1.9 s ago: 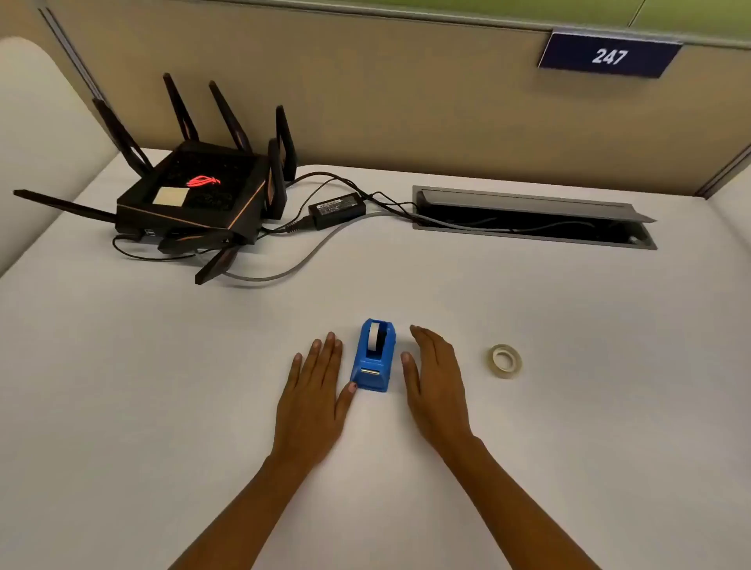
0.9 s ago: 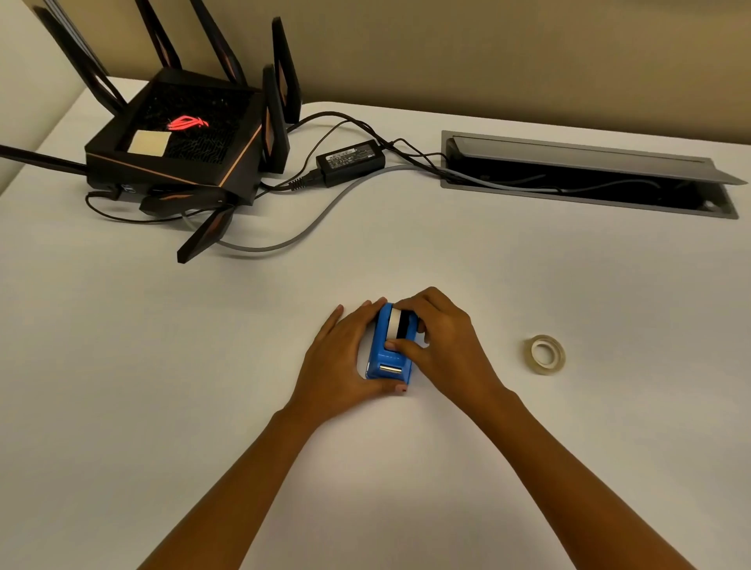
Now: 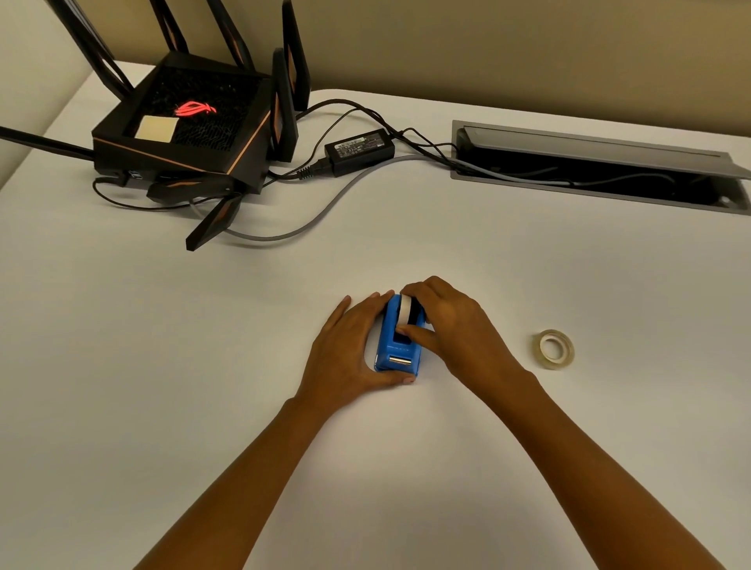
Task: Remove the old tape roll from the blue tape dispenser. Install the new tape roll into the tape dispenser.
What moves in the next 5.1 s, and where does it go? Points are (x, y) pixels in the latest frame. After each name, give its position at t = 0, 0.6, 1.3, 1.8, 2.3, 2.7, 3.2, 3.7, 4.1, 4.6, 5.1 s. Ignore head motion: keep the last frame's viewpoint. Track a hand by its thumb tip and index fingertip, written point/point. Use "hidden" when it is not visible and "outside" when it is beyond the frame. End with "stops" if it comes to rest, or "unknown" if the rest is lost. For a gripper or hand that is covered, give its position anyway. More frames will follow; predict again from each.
white nearly empty tape roll: (404, 311) (415, 271) (416, 358) (378, 362) (425, 397) (432, 398) (447, 402) (615, 367) (617, 378) (623, 388) (632, 402)
black plastic tape hub: (414, 314) (427, 271) (428, 355) (448, 364) (451, 366) (432, 378) (435, 381) (411, 377) (414, 378) (422, 387) (413, 391)
yellowish clear tape roll: (553, 349) (553, 349) (553, 349) (553, 349) (553, 349) (553, 349) (553, 349) (553, 349) (553, 349) (553, 349) (538, 362)
left hand: (417, 374)/(390, 297) (417, 375)/(393, 294) (419, 365)/(413, 318) (372, 342)/(395, 311) (422, 384)/(444, 345) (428, 397)/(435, 347) (429, 385)/(432, 352) (413, 384)/(419, 354) (416, 384)/(419, 355) (423, 392)/(429, 366) (415, 396)/(419, 367)
right hand: (396, 322)/(401, 286) (409, 295)/(419, 253) (428, 374)/(432, 329) (448, 381)/(456, 348) (444, 385)/(460, 352) (418, 403)/(442, 353) (425, 404)/(442, 355) (589, 368)/(619, 343) (592, 385)/(617, 358) (530, 362)/(558, 326) (520, 363)/(536, 337)

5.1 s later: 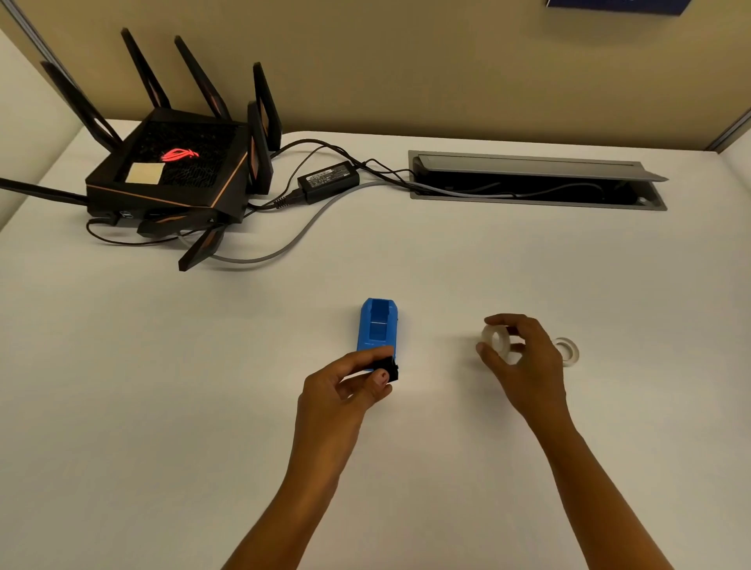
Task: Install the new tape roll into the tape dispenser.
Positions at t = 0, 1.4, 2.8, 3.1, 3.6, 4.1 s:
black plastic tape hub: (385, 369) (404, 398) (400, 404) (421, 394) (412, 383) (417, 360)
yellowish clear tape roll: (495, 343) (420, 407) (403, 415) (404, 400) (399, 390) (410, 363)
left hand: (387, 373)/(388, 348) (408, 402)/(408, 381) (397, 406)/(383, 353) (405, 395)/(390, 347) (402, 391)/(394, 348) (368, 362)/(363, 329)
right hand: (480, 346)/(490, 321) (407, 419)/(413, 373) (398, 440)/(403, 374) (402, 426)/(412, 367) (396, 414)/(407, 352) (397, 383)/(415, 328)

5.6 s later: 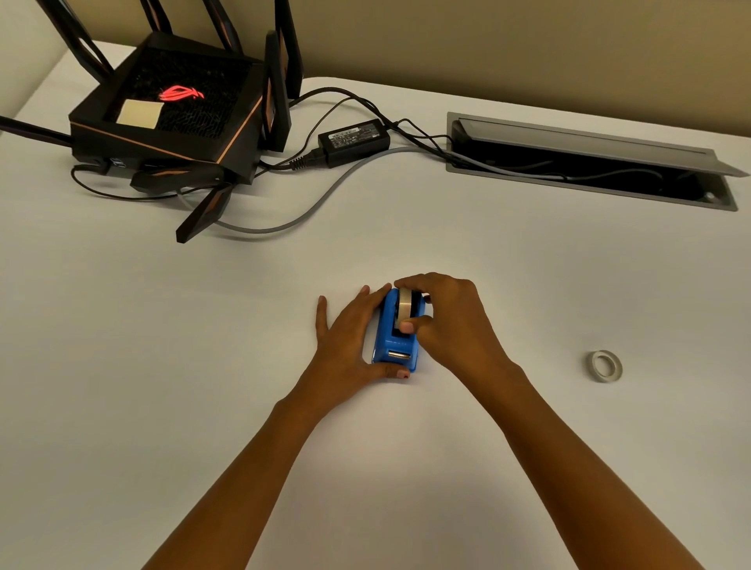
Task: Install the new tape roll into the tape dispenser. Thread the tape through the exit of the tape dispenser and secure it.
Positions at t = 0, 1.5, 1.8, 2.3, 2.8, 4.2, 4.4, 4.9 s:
left hand: (423, 362)/(385, 290) (418, 368)/(385, 292) (419, 371)/(386, 291) (419, 368)/(387, 291) (419, 368)/(388, 288) (385, 315)/(388, 275) (389, 306)/(397, 282) (400, 324)/(394, 281)
right hand: (400, 319)/(402, 281) (400, 326)/(403, 289) (401, 326)/(407, 287) (400, 323)/(411, 285) (395, 326)/(406, 287) (393, 336)/(411, 288) (399, 332)/(417, 289) (410, 321)/(413, 304)

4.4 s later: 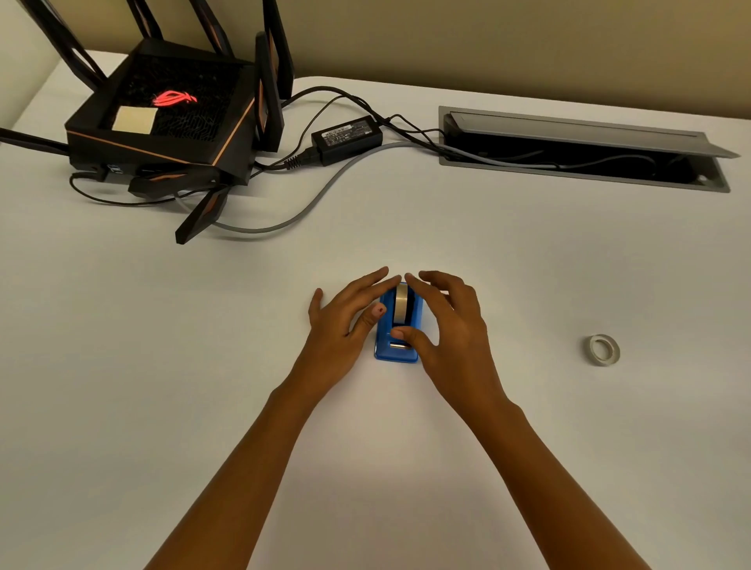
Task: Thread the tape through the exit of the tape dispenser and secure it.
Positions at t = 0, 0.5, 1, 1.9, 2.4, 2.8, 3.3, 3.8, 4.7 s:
left hand: (386, 297)/(394, 274) (398, 316)/(391, 274) (405, 313)/(393, 276) (393, 307)/(383, 276) (401, 316)/(385, 276) (401, 311)/(388, 277) (399, 312)/(391, 274) (399, 313)/(392, 276) (393, 315)/(390, 276)
right hand: (398, 323)/(414, 280) (408, 312)/(410, 296) (403, 313)/(409, 307) (407, 291)/(405, 280) (407, 275)/(405, 272) (411, 294)/(413, 290) (407, 316)/(410, 303) (404, 312)/(410, 305) (407, 370)/(410, 358)

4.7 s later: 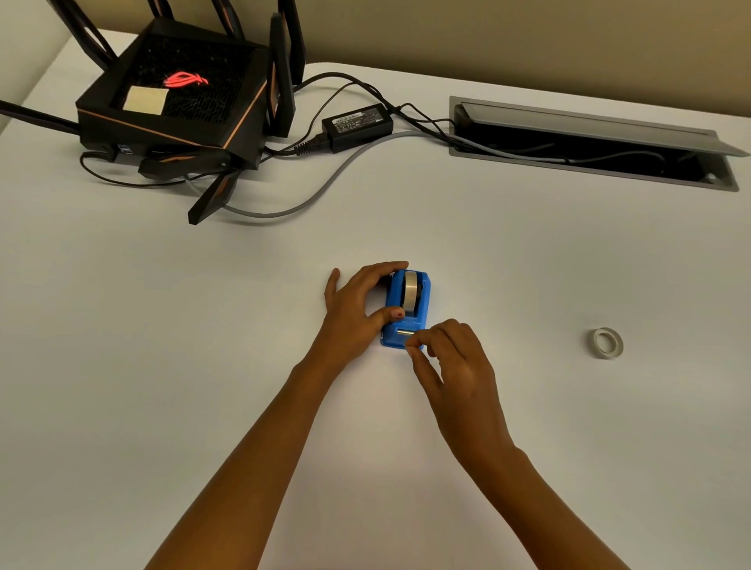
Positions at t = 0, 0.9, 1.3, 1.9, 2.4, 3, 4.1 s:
left hand: (400, 302)/(399, 263) (402, 306)/(402, 263) (416, 289)/(406, 263) (416, 284)/(405, 264) (417, 283)/(406, 264) (418, 283)/(407, 264) (424, 284)/(407, 266)
right hand: (414, 356)/(417, 345) (411, 353)/(422, 343) (411, 349)/(422, 346) (413, 349)/(423, 346) (412, 350)/(421, 350) (397, 341)/(447, 295) (398, 342)/(443, 284)

